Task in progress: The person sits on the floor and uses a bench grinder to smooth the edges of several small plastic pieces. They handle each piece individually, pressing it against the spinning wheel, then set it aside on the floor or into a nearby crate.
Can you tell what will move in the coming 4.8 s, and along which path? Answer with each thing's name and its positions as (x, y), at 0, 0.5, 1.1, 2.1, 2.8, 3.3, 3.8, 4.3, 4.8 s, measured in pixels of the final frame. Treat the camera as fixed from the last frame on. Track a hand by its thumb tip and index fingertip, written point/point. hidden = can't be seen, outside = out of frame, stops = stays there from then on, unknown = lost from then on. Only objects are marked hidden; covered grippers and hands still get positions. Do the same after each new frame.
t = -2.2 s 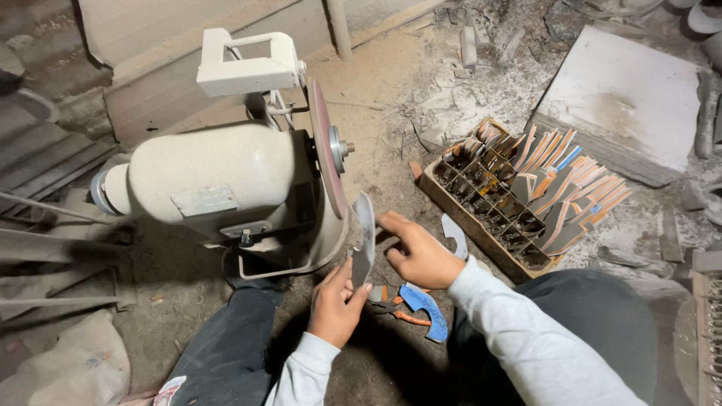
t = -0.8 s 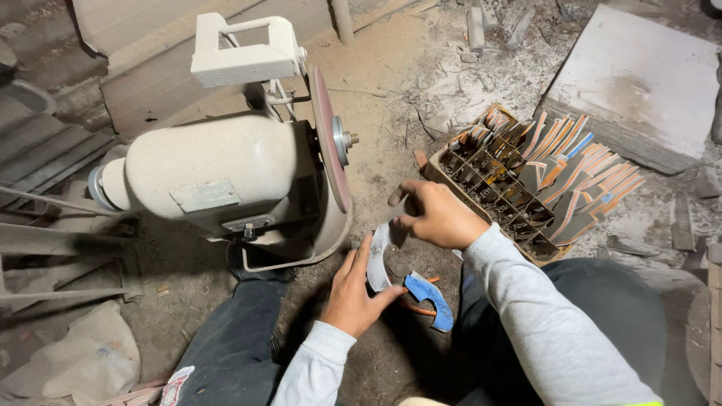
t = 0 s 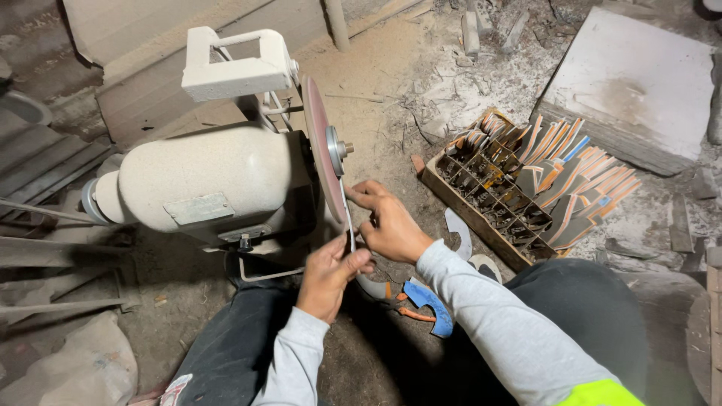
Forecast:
gray curved plastic piece: (347, 218) (350, 224) (363, 271) (348, 218) (376, 245) (359, 207) (349, 208) (361, 245) (376, 283)
left hand: (366, 252)/(367, 233) (373, 270)/(368, 241) (394, 313)/(366, 266) (365, 254)/(367, 234) (368, 289)/(334, 254) (367, 262)/(373, 254) (360, 237)/(367, 245) (373, 293)/(371, 283) (359, 285)/(355, 280)
right hand: (367, 224)/(346, 190) (373, 238)/(349, 209) (397, 268)/(372, 247) (366, 224)/(345, 193) (412, 254)/(410, 243) (367, 235)/(364, 197) (362, 212)/(345, 174) (396, 258)/(369, 219) (405, 292)/(396, 276)

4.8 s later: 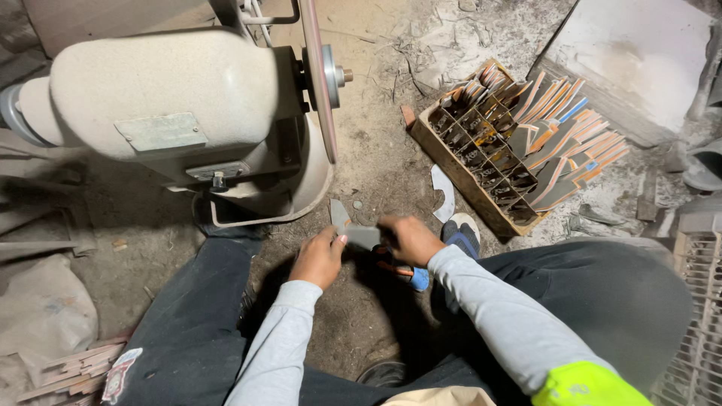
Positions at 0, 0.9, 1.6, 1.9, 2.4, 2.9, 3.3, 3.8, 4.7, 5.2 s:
gray curved plastic piece: (362, 236) (347, 235) (376, 241) (552, 103) (563, 176) (544, 174) (539, 181) stops
blue curved plastic piece: (419, 277) (349, 232) (387, 243) (571, 97) (578, 172) (553, 170) (545, 181) stops
gray curved plastic piece: (338, 215) (338, 215) (338, 215) (338, 215) (338, 215) (338, 215) (343, 216) (377, 195) (343, 155) (366, 211)
left hand: (344, 237)/(339, 232) (355, 236)/(345, 227) (376, 233)/(377, 220) (387, 228)/(376, 208) (387, 246)/(381, 232) (341, 254)/(330, 245) (352, 231)/(341, 241) (368, 221)/(363, 210) (350, 196)/(352, 181) (361, 259)/(347, 228)
right hand: (391, 247)/(383, 230) (368, 263)/(364, 237) (406, 276)/(396, 237) (554, 145)/(567, 131) (558, 185)/(575, 180) (537, 185)/(550, 183) (521, 211)/(541, 212) (580, 142)/(585, 136) (364, 164)/(341, 126) (394, 227)/(365, 199)

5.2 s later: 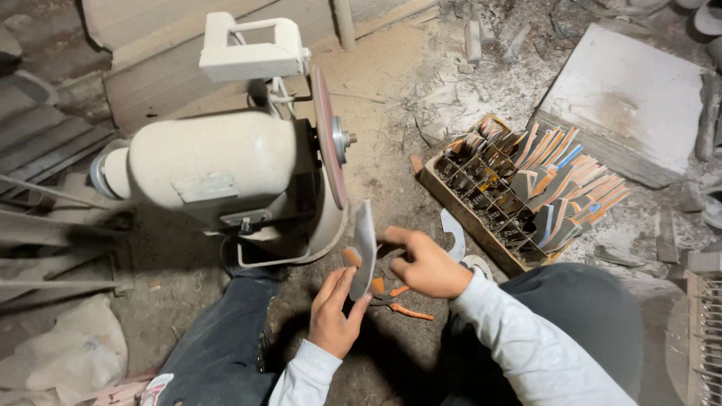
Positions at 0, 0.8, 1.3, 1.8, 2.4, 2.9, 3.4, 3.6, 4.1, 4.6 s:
gray curved plastic piece: (364, 248) (353, 216) (355, 209) (361, 225) (352, 193) (376, 259) (372, 238) (356, 214) (355, 235) (354, 211)
left hand: (367, 295)/(354, 266) (365, 264)/(360, 255) (363, 256)/(358, 230) (369, 283)/(354, 252) (355, 228)/(355, 212) (401, 311)/(382, 281) (376, 278)/(355, 247) (362, 244)/(365, 236) (367, 270)/(367, 258) (362, 241)/(368, 229)
right hand: (394, 264)/(369, 240) (373, 233)/(353, 202) (375, 219)/(355, 192) (385, 243)/(361, 212) (366, 206)/(348, 169) (394, 295)/(380, 256) (386, 228)/(382, 208) (370, 219)/(354, 186) (379, 238)/(356, 213) (367, 215)/(352, 187)

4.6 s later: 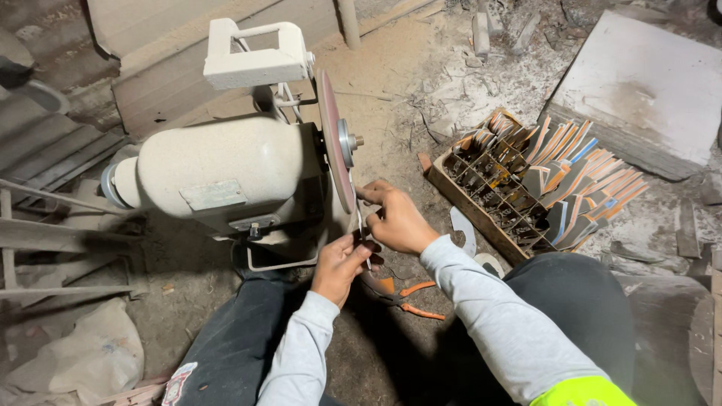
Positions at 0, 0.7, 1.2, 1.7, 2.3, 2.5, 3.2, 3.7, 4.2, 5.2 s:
gray curved plastic piece: (360, 220) (356, 222) (379, 262) (368, 211) (357, 214) (374, 250) (383, 242) (410, 282) (417, 289) (432, 305)
orange curved plastic piece: (378, 283) (378, 283) (378, 283) (378, 283) (378, 283) (378, 283) (378, 283) (378, 283) (304, 232) (236, 303)
left hand: (369, 246)/(375, 233) (367, 243)/(373, 238) (361, 283)/(354, 243) (392, 266)/(384, 257) (375, 257)/(375, 235) (379, 299)/(367, 265) (390, 299)/(378, 272) (357, 305)/(338, 276) (360, 299)/(340, 270) (365, 310)/(361, 287)
right hand: (373, 219)/(357, 192) (377, 215)/(355, 186) (403, 247)/(396, 245) (382, 235)/(383, 206) (380, 228)/(356, 191) (407, 261)/(384, 236) (391, 250)/(388, 234) (404, 298)/(415, 270) (372, 280)/(372, 272) (369, 269)/(359, 263)

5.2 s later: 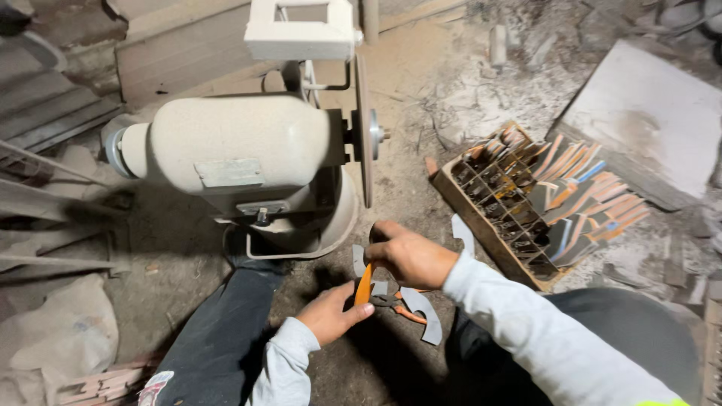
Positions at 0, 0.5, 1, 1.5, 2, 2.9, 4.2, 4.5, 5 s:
orange curved plastic piece: (364, 284) (478, 212) (484, 197) (472, 202) (487, 191) (468, 172) (482, 178) (471, 172) (499, 216)
left hand: (371, 309)/(366, 286) (394, 260)/(391, 247) (399, 263)/(390, 253) (394, 263)/(390, 243) (391, 255)/(386, 249) (385, 230)/(390, 223) (391, 234)/(395, 222) (387, 221)/(395, 221) (404, 276)/(389, 248)
right hand: (380, 268)/(370, 261) (393, 225)/(386, 192) (405, 224)/(381, 192) (400, 225)/(384, 186) (398, 221)/(380, 177) (393, 206)/(377, 161) (398, 211)/(380, 177) (398, 208)/(377, 171) (409, 239)/(387, 214)

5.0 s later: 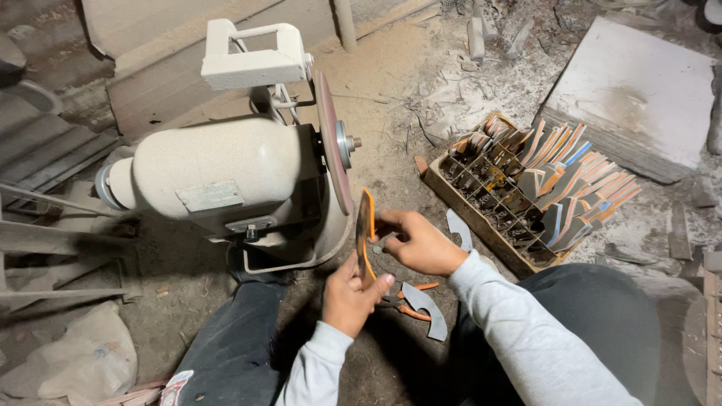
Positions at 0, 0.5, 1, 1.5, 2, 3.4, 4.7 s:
orange curved plastic piece: (364, 237) (360, 231) (358, 221) (362, 243) (363, 236) (358, 207) (355, 204)
left hand: (389, 280)/(374, 253) (375, 263)/(383, 260) (368, 247)/(377, 245) (383, 279)/(388, 265) (384, 272)/(384, 259) (368, 239)/(378, 239) (366, 234)/(374, 232)
right hand: (389, 243)/(366, 221) (384, 239)/(359, 212) (376, 230)/(355, 199) (390, 250)/(361, 229) (383, 240)/(362, 212) (378, 220)/(356, 185) (375, 205)/(352, 169)

